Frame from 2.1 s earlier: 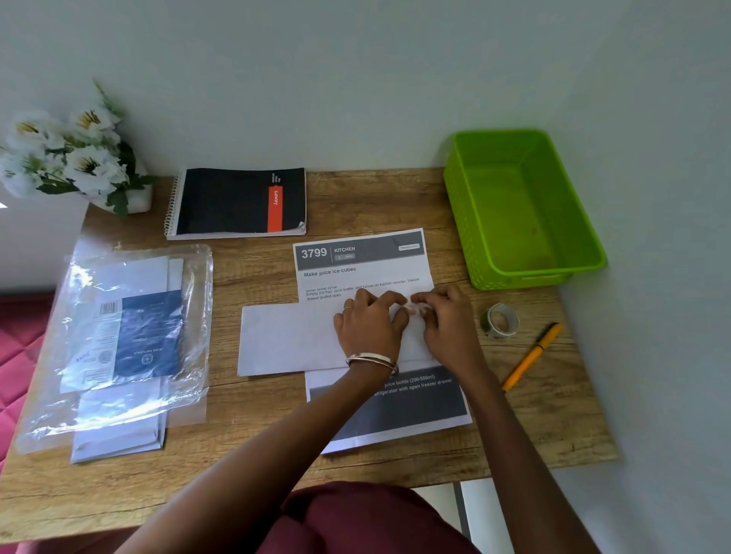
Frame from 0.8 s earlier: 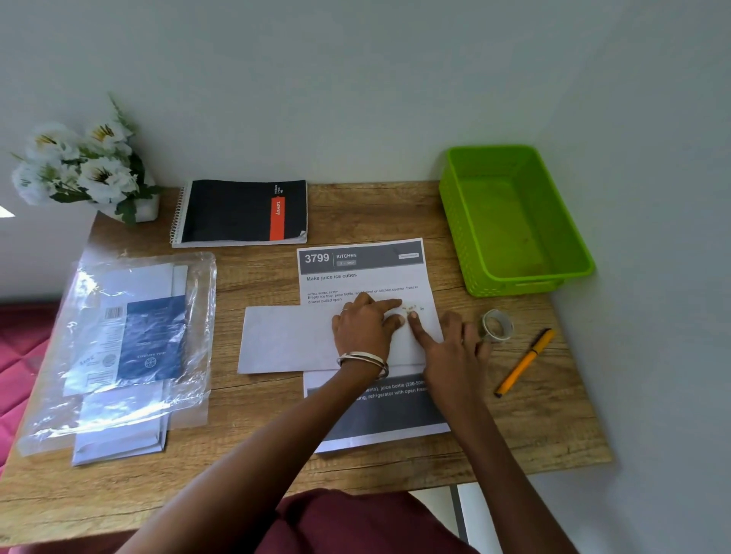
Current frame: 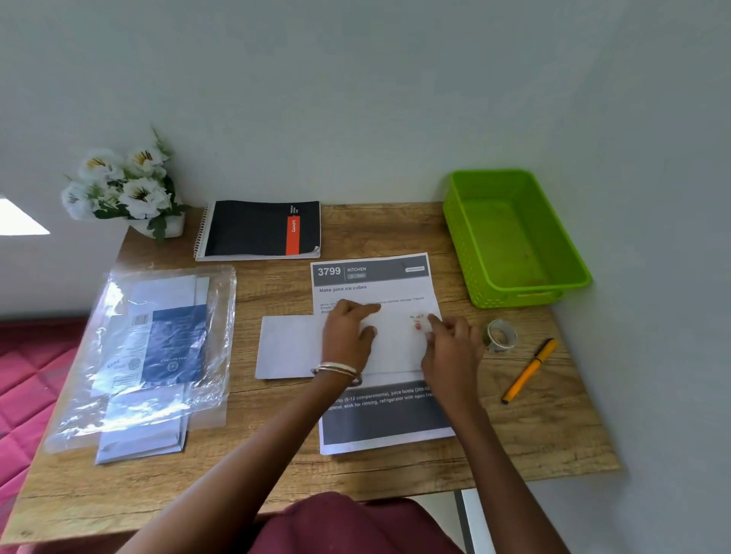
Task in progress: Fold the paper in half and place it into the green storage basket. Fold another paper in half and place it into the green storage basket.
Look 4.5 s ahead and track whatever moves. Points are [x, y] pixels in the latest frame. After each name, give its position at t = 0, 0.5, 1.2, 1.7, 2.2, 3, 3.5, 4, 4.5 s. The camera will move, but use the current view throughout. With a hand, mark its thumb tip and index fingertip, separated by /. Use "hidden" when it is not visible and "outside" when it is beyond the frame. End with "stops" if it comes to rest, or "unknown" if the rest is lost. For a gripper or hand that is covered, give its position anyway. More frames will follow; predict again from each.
white envelope with sticker: [379, 345] [341, 350] [363, 271] [457, 286] [492, 256] [549, 243] [525, 246] [512, 249] [512, 249]
left hand: [370, 330]/[376, 306] [282, 337]/[262, 329] [294, 232]/[306, 231] [357, 213]/[367, 217] [436, 178]/[447, 178] [439, 216]/[441, 214] [435, 256]/[438, 250] [338, 311]/[338, 296] [321, 307]/[318, 307]
right hand: [431, 340]/[431, 316] [405, 345]/[428, 331] [454, 296]/[466, 291] [540, 314]/[519, 298] [547, 313]/[555, 284] [592, 272]/[593, 270] [555, 272]/[582, 261] [420, 322]/[431, 304] [405, 331]/[416, 321]

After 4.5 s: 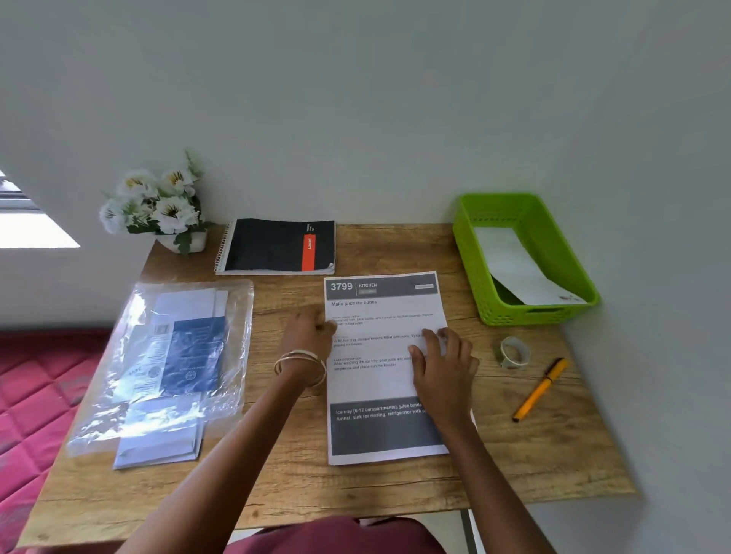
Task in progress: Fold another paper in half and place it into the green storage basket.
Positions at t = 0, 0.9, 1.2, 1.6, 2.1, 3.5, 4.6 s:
printed sheet numbered 3799: [388, 360] [389, 360] [388, 363] [392, 375] [393, 389] [395, 377] [393, 355]
left hand: [335, 322]/[332, 322] [335, 299]/[328, 290] [338, 300]/[338, 297] [320, 313]/[328, 309] [339, 342]/[343, 333] [353, 364]/[351, 330] [362, 392]/[350, 329]
right hand: [416, 347]/[427, 338] [417, 346]/[428, 334] [417, 346]/[427, 335] [464, 321]/[464, 317] [378, 340]/[382, 323] [389, 456]/[377, 400] [420, 390]/[432, 354]

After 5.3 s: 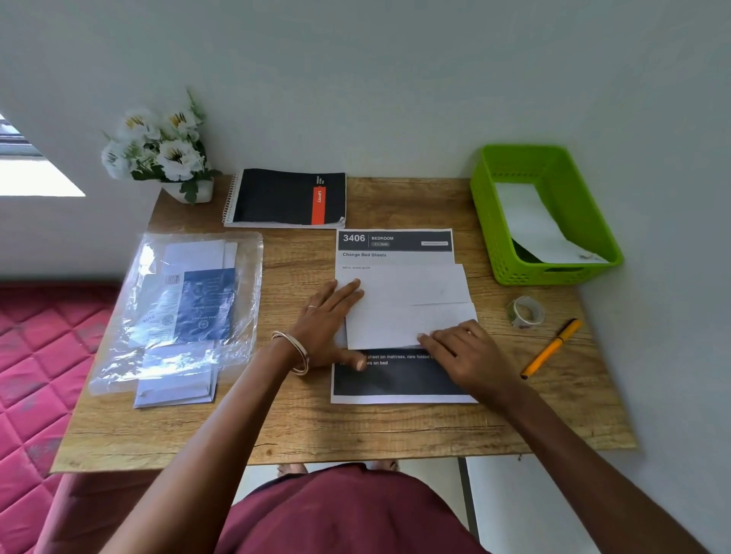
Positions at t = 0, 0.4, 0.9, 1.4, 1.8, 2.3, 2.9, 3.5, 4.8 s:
printed sheet numbered 3799: [404, 306] [394, 293] [382, 269] [399, 270] [401, 273] [398, 289] [392, 314] [373, 321] [98, 406]
left hand: [370, 362]/[361, 286] [353, 301]/[348, 285] [350, 303]/[351, 273] [364, 309]/[352, 275] [361, 306]/[343, 290] [341, 271]/[336, 259] [343, 326]/[346, 297] [292, 344]/[298, 326] [137, 404]/[136, 363]
right hand: [439, 343]/[426, 328] [438, 286]/[425, 273] [389, 289]/[387, 275] [424, 297]/[438, 263] [425, 301]/[436, 261] [443, 284]/[447, 273] [412, 319]/[416, 305] [395, 325]/[395, 312] [191, 383]/[201, 392]

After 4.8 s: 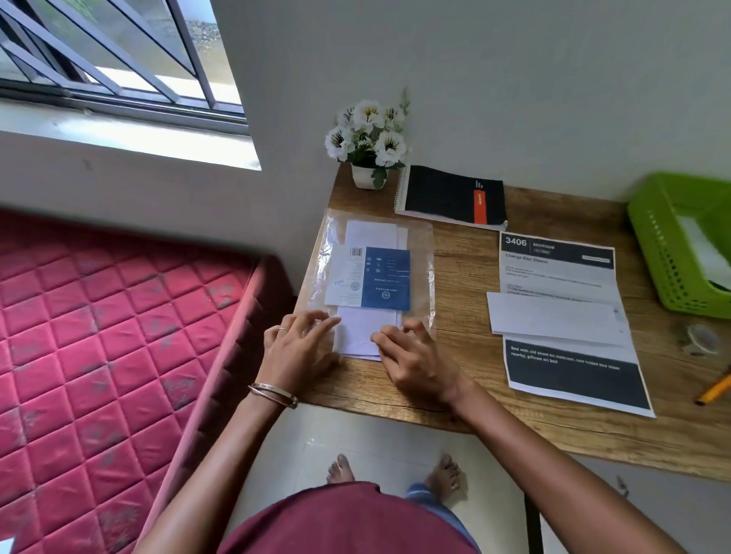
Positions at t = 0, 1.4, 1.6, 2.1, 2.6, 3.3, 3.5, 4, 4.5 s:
white envelope with yellow flap strip: [365, 331] [418, 261] [461, 249] [507, 274] [510, 298] [525, 307] [536, 311] [535, 299] [526, 296]
left hand: [342, 353]/[338, 317] [313, 291]/[331, 270] [437, 292]/[417, 238] [508, 245]/[508, 247] [519, 250]/[526, 250] [533, 267]/[539, 277] [591, 304]/[577, 247] [542, 340]/[554, 246] [546, 325]/[537, 263]
right hand: [389, 343]/[391, 353] [500, 231]/[490, 242] [522, 244]/[531, 254] [593, 259]/[594, 250] [599, 279]/[595, 259] [593, 296]/[587, 274] [582, 300]/[582, 284] [579, 305]/[583, 277] [586, 297]/[586, 279]

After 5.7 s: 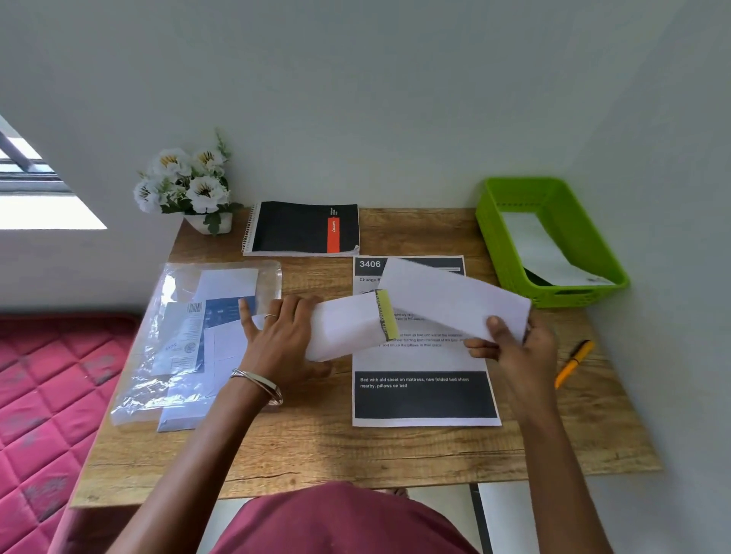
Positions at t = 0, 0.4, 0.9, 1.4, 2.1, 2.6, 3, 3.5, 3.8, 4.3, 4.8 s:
printed sheet numbered 3799: [453, 299] [449, 310] [444, 319] [431, 328] hidden hidden hidden hidden hidden hidden hidden
white envelope with yellow flap strip: [320, 331] [314, 327] [317, 329] [325, 339] [340, 344] [345, 349] [348, 354] [348, 336] [352, 308] [317, 264] [380, 322]
left hand: [333, 364]/[316, 297] [332, 360]/[307, 293] [329, 371]/[310, 301] [344, 375]/[326, 303] [364, 379]/[343, 308] [367, 390]/[348, 300] [367, 394]/[352, 302] [366, 376]/[365, 311] [353, 317]/[354, 299] [288, 242]/[282, 225] [293, 290]/[285, 282]
right hand: [492, 317]/[497, 306] [490, 327]/[492, 314] [479, 324]/[478, 319] [459, 327]/[461, 314] [407, 327]/[393, 341] [438, 322]/[432, 314] [405, 348]/[413, 331] [409, 334]/[417, 319] [438, 311]/[417, 302] [392, 332]/[397, 313] [452, 331]/[455, 314]

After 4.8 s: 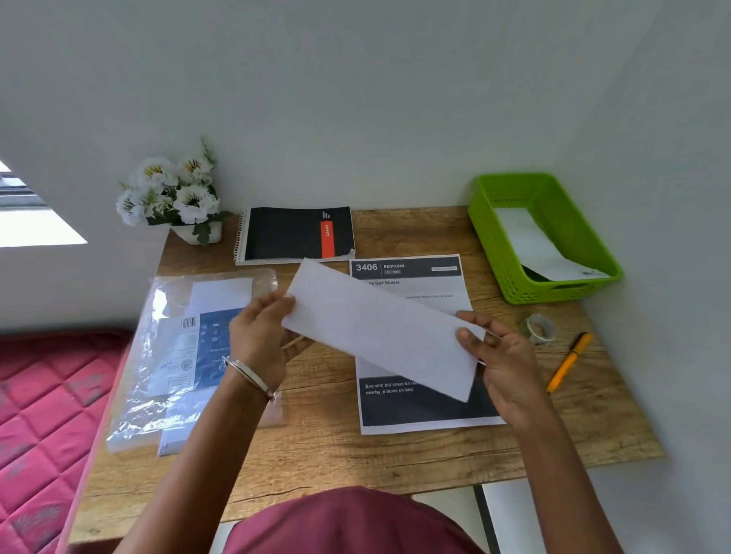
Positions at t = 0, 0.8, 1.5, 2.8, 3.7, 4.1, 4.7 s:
white envelope with yellow flap strip: [385, 329] [405, 339] [414, 326] stops
small roll of stickers: [539, 329] [539, 329] [539, 329] [482, 336] [475, 341] [536, 334] [552, 331]
small green sticker: hidden hidden hidden [476, 344] [448, 348] [439, 347] [437, 335]
left hand: [294, 300]/[284, 292] [323, 358]/[311, 326] [355, 367]/[363, 333] [463, 335]/[459, 317] [432, 341]/[435, 342] [425, 342]/[432, 349] [423, 328]/[427, 334]
right hand: [457, 334]/[459, 316] [451, 325]/[472, 294] [491, 332]/[493, 321] [491, 347]/[489, 340] [481, 347]/[478, 346] [533, 341]/[540, 340] [446, 341]/[447, 330]

